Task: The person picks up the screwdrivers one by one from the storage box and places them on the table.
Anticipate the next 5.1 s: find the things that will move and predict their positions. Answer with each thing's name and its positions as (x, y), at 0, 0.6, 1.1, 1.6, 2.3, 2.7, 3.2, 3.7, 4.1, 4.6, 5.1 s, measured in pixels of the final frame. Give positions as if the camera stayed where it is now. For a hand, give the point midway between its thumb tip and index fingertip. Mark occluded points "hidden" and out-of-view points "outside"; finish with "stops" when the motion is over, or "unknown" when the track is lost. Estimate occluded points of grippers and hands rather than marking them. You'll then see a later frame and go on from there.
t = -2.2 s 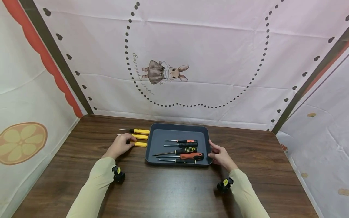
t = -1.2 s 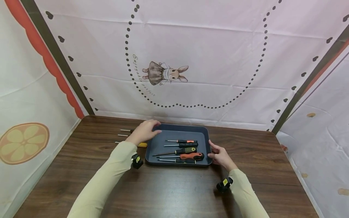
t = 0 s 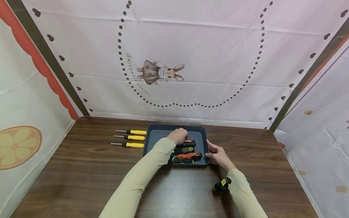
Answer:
small orange and black screwdriver: (184, 141) (185, 141) (183, 137) (177, 130) (154, 138) (142, 142) (129, 145) (126, 150) (126, 153) stops
left hand: (180, 139) (179, 141) (179, 137) (172, 131) (151, 138) (137, 141) (125, 144) (123, 149) stops

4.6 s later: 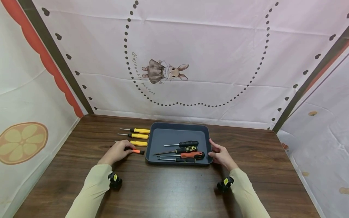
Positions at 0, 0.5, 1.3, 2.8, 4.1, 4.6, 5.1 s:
left hand: (128, 149) (129, 148) (143, 137) stops
right hand: (202, 146) (202, 146) (202, 146) (201, 146) (183, 141) stops

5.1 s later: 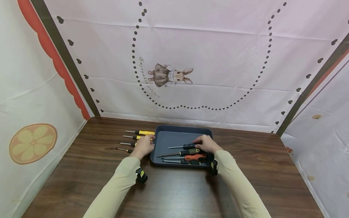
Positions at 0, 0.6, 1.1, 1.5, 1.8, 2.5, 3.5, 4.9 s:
black-handled screwdriver: (186, 147) (188, 144) (195, 137) (210, 133) (220, 133) (231, 138) (229, 140) (229, 140)
right hand: (187, 143) (189, 142) (198, 135) (213, 133) (224, 132) (234, 137) (231, 141) (232, 133)

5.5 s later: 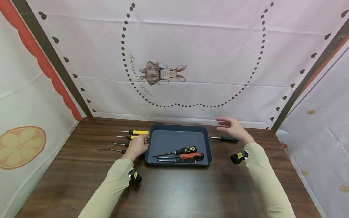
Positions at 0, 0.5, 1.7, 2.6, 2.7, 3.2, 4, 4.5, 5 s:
black screwdriver with yellow dots: (176, 152) (176, 152) (176, 152) (176, 152) (177, 151) (180, 148) (202, 140) (222, 137) (234, 139)
right hand: (209, 124) (190, 136) (181, 148) (181, 147) (181, 147) (186, 143) (208, 138) (229, 135) (240, 138)

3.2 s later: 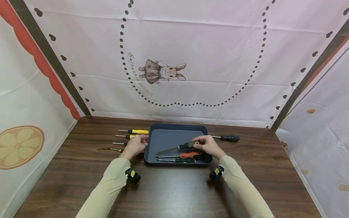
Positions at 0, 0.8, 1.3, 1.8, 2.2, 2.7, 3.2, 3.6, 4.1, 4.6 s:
black screwdriver with yellow dots: (180, 147) (202, 139) (222, 136) (234, 138) (235, 143) (231, 147) (229, 146) stops
right hand: (186, 143) (208, 137) (229, 134) (240, 137) (240, 143) (236, 146) (234, 145) stops

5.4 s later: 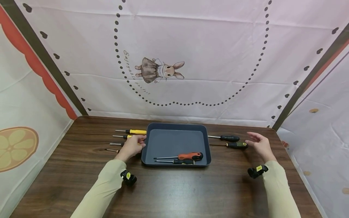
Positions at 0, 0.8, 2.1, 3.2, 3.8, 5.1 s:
large orange and black screwdriver: (179, 157) (179, 157) (180, 157) (183, 153) (198, 147) (237, 152)
right hand: (239, 136) (203, 134) (186, 156) (191, 148) (208, 145) (247, 152)

